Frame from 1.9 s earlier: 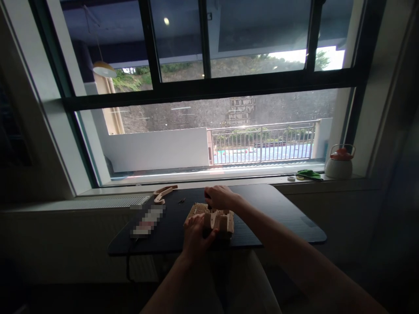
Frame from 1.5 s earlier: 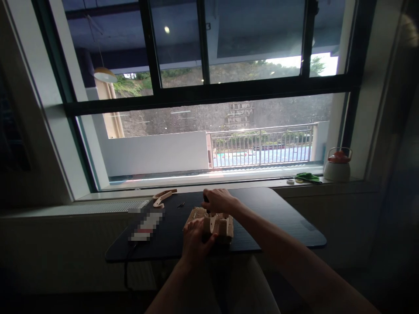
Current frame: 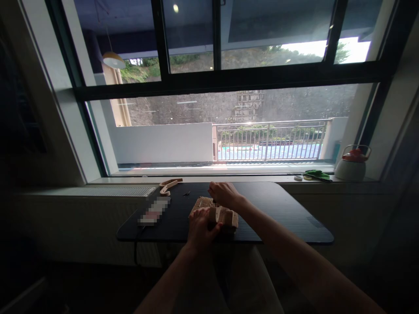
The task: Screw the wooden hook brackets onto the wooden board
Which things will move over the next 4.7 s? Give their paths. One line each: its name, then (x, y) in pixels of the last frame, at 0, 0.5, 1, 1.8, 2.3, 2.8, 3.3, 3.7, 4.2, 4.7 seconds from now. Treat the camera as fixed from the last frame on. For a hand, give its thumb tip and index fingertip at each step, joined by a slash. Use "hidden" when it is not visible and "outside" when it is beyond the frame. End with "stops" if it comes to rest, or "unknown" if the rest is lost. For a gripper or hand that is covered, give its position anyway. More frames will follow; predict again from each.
left hand: (220, 223)/(215, 211) (220, 223)/(215, 211) (220, 223)/(215, 211) (220, 223)/(215, 211) (220, 223)/(216, 211) (220, 223)/(215, 211) (220, 223)/(215, 211) (220, 223)/(215, 211) (221, 224)/(215, 212) (196, 208)/(200, 203)

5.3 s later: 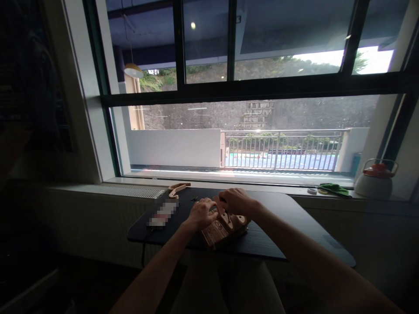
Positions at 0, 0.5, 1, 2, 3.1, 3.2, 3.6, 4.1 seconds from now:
wooden board with hook brackets: (223, 226) (231, 231) (239, 235) (242, 236) stops
left hand: (218, 214)/(218, 207) (218, 205)/(216, 206) (221, 226)/(211, 231) (234, 216)/(235, 218) stops
right hand: (222, 202)/(223, 203) (231, 202)/(229, 200) (226, 198)/(227, 199) (229, 196)/(230, 196) (229, 194)/(233, 196) (228, 195)/(231, 196) (227, 198)/(231, 196) (231, 195)/(234, 195)

